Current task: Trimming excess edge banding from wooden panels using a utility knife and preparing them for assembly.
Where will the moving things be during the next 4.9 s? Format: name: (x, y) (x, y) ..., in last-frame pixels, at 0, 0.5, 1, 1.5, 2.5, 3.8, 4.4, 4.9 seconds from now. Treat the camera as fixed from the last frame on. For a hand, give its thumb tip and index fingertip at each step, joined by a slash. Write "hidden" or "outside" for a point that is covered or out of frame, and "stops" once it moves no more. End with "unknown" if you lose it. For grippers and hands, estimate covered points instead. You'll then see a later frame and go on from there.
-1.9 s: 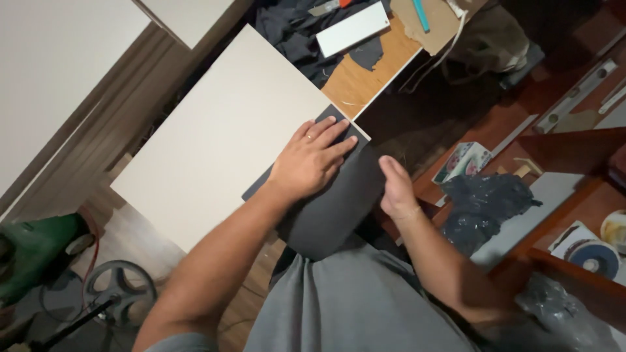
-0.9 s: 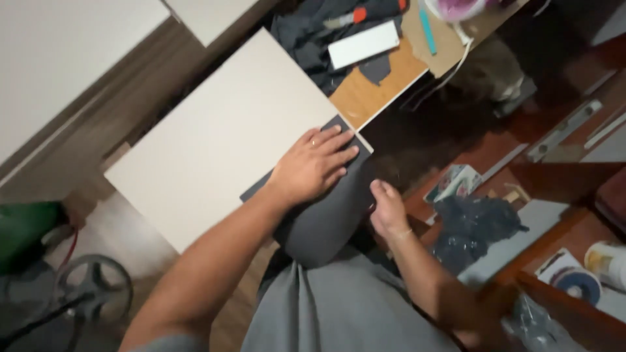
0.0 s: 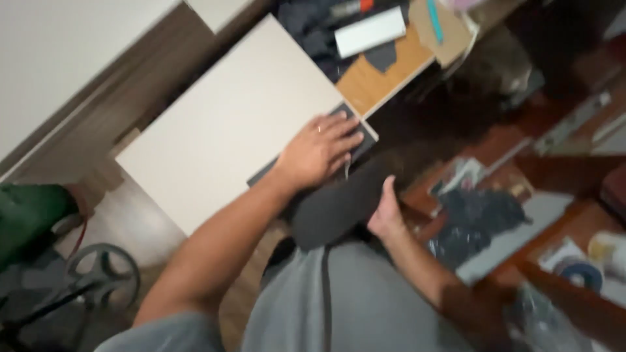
black sandpaper sheet: (311, 156) (311, 167) (308, 170) (309, 173) (397, 90) (387, 101) (372, 99) (374, 105)
large black sandpaper piece: (340, 207) (354, 201) (497, 121) (567, 10) outside hidden hidden hidden
left hand: (350, 165)/(363, 147) (351, 171)/(360, 143) (351, 189)/(354, 140) (339, 190)/(336, 149) (387, 130)/(392, 79) (396, 144)/(363, 80) (366, 104)/(356, 98) (332, 121)/(341, 118)
right hand: (389, 184)/(368, 175) (364, 205)/(363, 206) (477, 144)/(484, 165) (568, 13)/(576, 23) outside (398, 106)/(400, 83) (389, 89)/(388, 92) (397, 92)/(395, 93)

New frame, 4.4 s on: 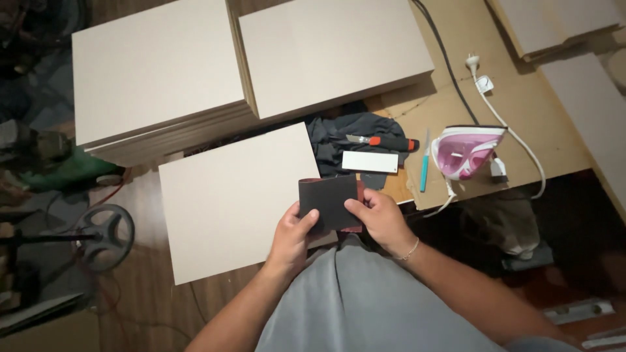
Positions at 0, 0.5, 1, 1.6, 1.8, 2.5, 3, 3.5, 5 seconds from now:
black sandpaper sheet: (330, 203) (331, 207) (334, 206) (329, 216) (335, 206) (314, 204) (285, 214) (281, 217) (285, 220)
red and black utility knife: (382, 142) (382, 142) (382, 142) (382, 142) (382, 142) (382, 142) (386, 135) (336, 195) (371, 190)
left hand: (319, 205)/(319, 197) (298, 203)/(307, 204) (298, 204)/(309, 209) (294, 188)/(300, 194) (299, 195)/(305, 204) (305, 205)/(311, 201) (269, 206)/(280, 200) (276, 208)/(280, 209) (289, 214)/(286, 216)
right hand: (346, 202)/(346, 203) (349, 207)/(348, 207) (354, 205)/(355, 207) (345, 216)/(343, 213) (353, 208)/(352, 204) (340, 204)/(342, 197) (384, 142)/(389, 130) (338, 206)/(329, 188) (369, 202)/(363, 184)

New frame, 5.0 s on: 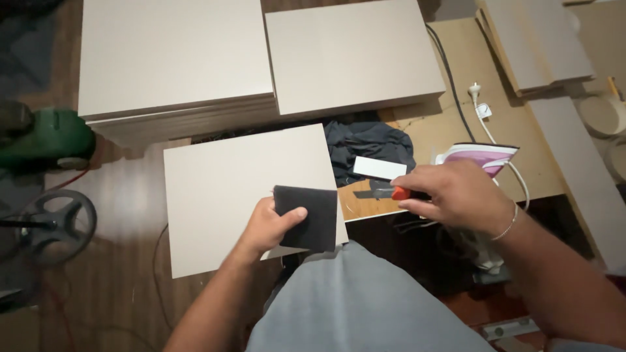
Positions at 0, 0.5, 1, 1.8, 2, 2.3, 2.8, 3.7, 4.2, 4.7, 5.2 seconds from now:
black sandpaper sheet: (307, 218) (320, 227) (318, 231) (328, 236) (329, 236) (328, 235) (327, 239) (330, 204) stops
red and black utility knife: (407, 195) (390, 205) (386, 211) (390, 214) (388, 213) (390, 211) (396, 213) (404, 205) (402, 192) (404, 192) (398, 197)
left hand: (313, 213)/(308, 214) (326, 222)/(320, 223) (324, 225)/(316, 225) (330, 231)/(322, 231) (332, 233)/(324, 231) (331, 231)/(321, 231) (329, 233)/(321, 230) (324, 231)/(320, 201) (318, 215)/(317, 209) (328, 220)/(320, 206) (314, 220)/(322, 204)
right hand: (402, 206)/(395, 189) (384, 217)/(385, 204) (383, 221)/(384, 210) (386, 224)/(386, 213) (384, 224)/(383, 211) (385, 223)/(385, 210) (393, 219)/(391, 207) (403, 206)/(396, 196) (409, 193)/(393, 185) (408, 193)/(393, 185) (402, 198)/(385, 189)

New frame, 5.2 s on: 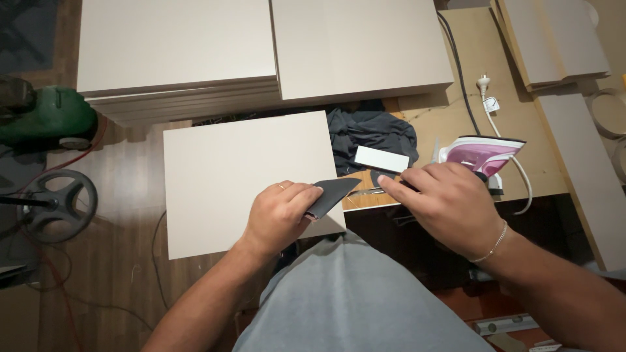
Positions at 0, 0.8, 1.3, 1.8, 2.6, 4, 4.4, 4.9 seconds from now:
black sandpaper sheet: (330, 196) (349, 222) (357, 228) (339, 197) (312, 198) hidden (387, 178) (391, 172)
small black sandpaper piece: hidden hidden hidden hidden (338, 184) (413, 129) stops
red and black utility knife: (397, 187) (381, 186) (398, 180) (415, 158) (436, 127) stops
small white block: (381, 159) (381, 159) (381, 159) (381, 159) (381, 159) (355, 177) (390, 147) (397, 139)
left hand: (311, 208)/(320, 192) (337, 224)/(336, 222) (352, 229)/(337, 235) (327, 195)/(323, 207) (315, 187)/(318, 186) (349, 192)/(348, 167) (389, 194)/(378, 172) (400, 188)/(383, 159)
right hand: (402, 188)/(385, 179) (380, 214)/(372, 205) (390, 216)/(385, 210) (385, 195)/(383, 181) (350, 178)/(355, 173) (354, 184)/(356, 160) (377, 183)/(369, 166) (401, 182)/(378, 171)

